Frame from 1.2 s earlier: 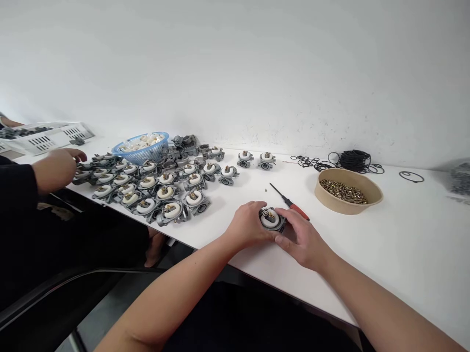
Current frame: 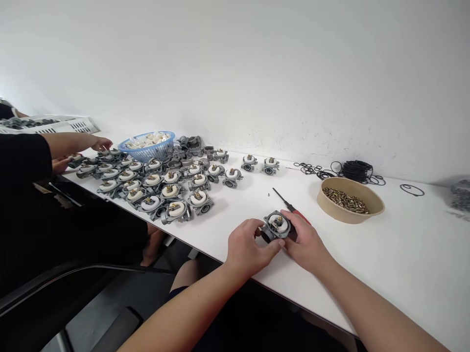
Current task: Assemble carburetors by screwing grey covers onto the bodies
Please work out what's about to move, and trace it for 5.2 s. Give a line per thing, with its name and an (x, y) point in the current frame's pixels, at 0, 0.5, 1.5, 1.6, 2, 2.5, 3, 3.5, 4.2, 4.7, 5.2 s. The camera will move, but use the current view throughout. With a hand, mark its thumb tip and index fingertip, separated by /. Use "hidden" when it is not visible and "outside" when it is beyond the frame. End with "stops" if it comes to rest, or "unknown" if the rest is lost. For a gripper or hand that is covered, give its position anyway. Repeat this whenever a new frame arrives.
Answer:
left hand: (277, 240)/(265, 229) (278, 233)/(277, 227) (274, 233)/(266, 216) (275, 234)/(267, 217) (273, 234)/(267, 216) (274, 233)/(264, 210) (274, 234)/(264, 209) (274, 235)/(264, 211) (275, 241)/(260, 211) (273, 252)/(266, 208) (274, 248)/(275, 208)

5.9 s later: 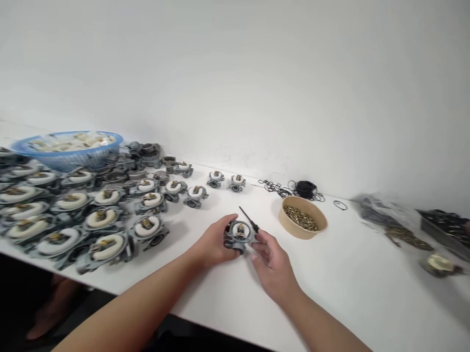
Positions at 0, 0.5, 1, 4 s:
left hand: (239, 252)/(239, 217) (236, 251)/(238, 218) (236, 251)/(240, 219) (242, 259)/(247, 227)
right hand: (255, 254)/(258, 233) (315, 258)/(318, 242) (308, 216)/(301, 213) (291, 272)/(287, 249)

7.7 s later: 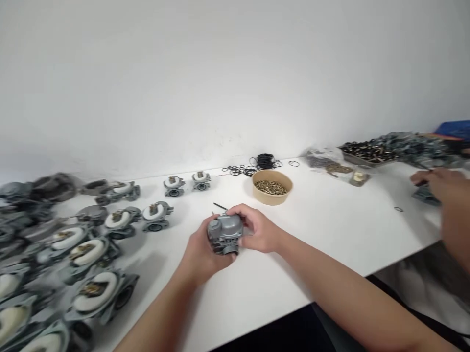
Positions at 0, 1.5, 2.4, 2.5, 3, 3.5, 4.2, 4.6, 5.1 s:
grey carburetor cover: (225, 229) (227, 232) (230, 228) (230, 227) (228, 227) (226, 235) (224, 234) (228, 225) (229, 217)
left hand: (234, 251)/(221, 217) (234, 258)/(224, 219) (235, 258)/(224, 223) (237, 260)/(224, 222) (235, 258)/(228, 223) (234, 260)/(227, 221) (230, 261)/(228, 220) (234, 259)/(210, 210) (234, 259)/(213, 209)
right hand: (239, 242)/(227, 215) (242, 231)/(223, 215) (238, 238)/(227, 210) (240, 234)/(228, 209) (236, 234)/(226, 210) (239, 220)/(223, 218) (234, 239)/(226, 219) (238, 233)/(232, 212) (240, 219)/(234, 206)

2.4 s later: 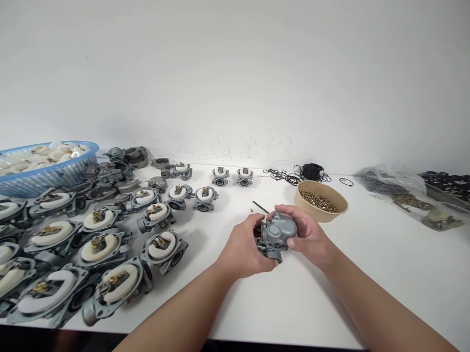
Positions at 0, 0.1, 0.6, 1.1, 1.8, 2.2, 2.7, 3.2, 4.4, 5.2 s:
grey carburetor cover: (280, 229) (281, 227) (279, 227) (275, 234) (271, 232) (275, 225) (278, 217) (282, 219) (273, 225) (273, 219)
left hand: (277, 261)/(268, 222) (278, 262)/(268, 221) (277, 260)/(272, 223) (275, 261)/(271, 221) (269, 261)/(271, 220) (275, 261)/(254, 205) (275, 261)/(258, 205) (276, 264)/(258, 206) (278, 257)/(255, 205) (279, 266)/(268, 215)
right hand: (288, 241)/(277, 209) (292, 238)/(279, 208) (289, 236)/(277, 209) (294, 223)/(272, 216) (283, 240)/(275, 218) (286, 236)/(282, 213) (293, 222)/(285, 207) (296, 224)/(285, 208) (276, 234)/(284, 217) (286, 224)/(282, 213)

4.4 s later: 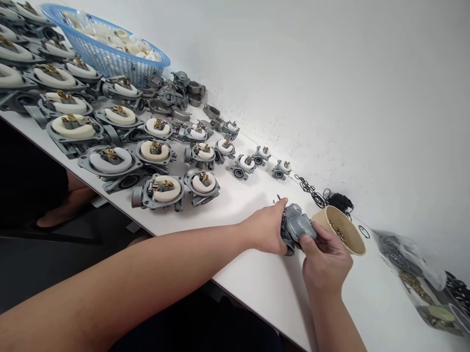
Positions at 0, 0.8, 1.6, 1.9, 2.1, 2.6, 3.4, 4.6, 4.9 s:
grey carburetor cover: (299, 225) (305, 220) (295, 233) (294, 232) stops
left hand: (291, 252)/(287, 199) (291, 260)/(297, 214) (282, 256)/(292, 207) (283, 257)/(293, 207) (289, 260)/(294, 207) (291, 254)/(300, 213) (292, 256)/(290, 211) (293, 255)/(290, 208) (293, 252)/(292, 209)
right hand: (300, 233)/(312, 225) (320, 232)/(315, 220) (308, 247)/(307, 226) (301, 248)/(306, 226) (301, 248)/(307, 226) (303, 254)/(306, 224) (296, 253)/(302, 222) (302, 245)/(301, 223) (305, 247)/(301, 223)

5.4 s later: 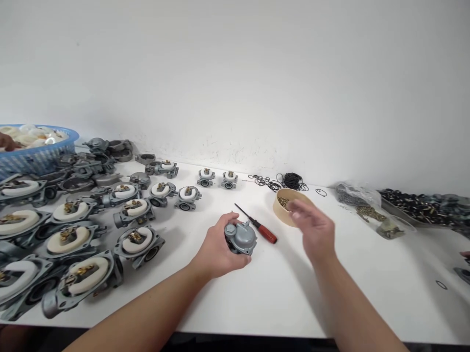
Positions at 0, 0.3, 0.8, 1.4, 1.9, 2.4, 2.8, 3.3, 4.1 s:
small brass screw: hidden hidden hidden (292, 208) (250, 250) (246, 254) (244, 253) (244, 254) hidden
right hand: (295, 211)/(292, 199) (294, 202)/(288, 199) (286, 208)/(289, 206) (294, 206)/(295, 198) (258, 248)/(248, 254) (254, 248)/(248, 257) (252, 256)/(241, 256) (251, 260)/(243, 249) (291, 210)/(287, 205)

